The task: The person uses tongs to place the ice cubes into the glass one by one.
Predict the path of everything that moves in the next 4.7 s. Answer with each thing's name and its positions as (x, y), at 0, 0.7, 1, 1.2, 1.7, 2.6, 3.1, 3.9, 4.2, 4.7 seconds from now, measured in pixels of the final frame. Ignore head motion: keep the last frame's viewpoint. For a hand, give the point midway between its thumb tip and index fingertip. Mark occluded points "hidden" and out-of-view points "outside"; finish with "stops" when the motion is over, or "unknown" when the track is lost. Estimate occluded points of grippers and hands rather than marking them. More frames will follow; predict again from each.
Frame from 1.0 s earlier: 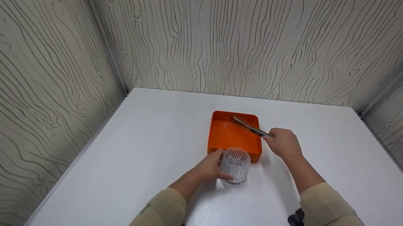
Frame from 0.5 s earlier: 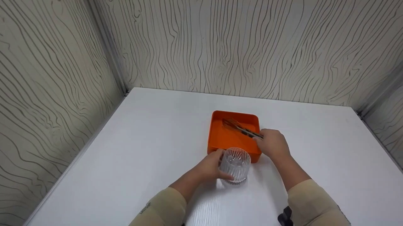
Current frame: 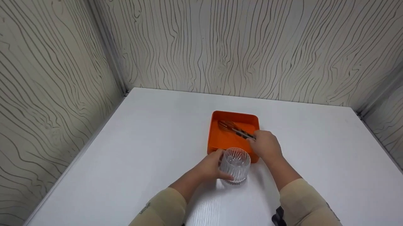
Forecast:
metal tongs: (239, 131) (240, 132) (242, 131) (246, 130) (260, 132) (270, 160) (270, 161) (294, 138) (297, 139) (292, 145)
right hand: (254, 147) (256, 148) (259, 147) (265, 146) (281, 150) (296, 176) (295, 176) (310, 157) (313, 159) (308, 167)

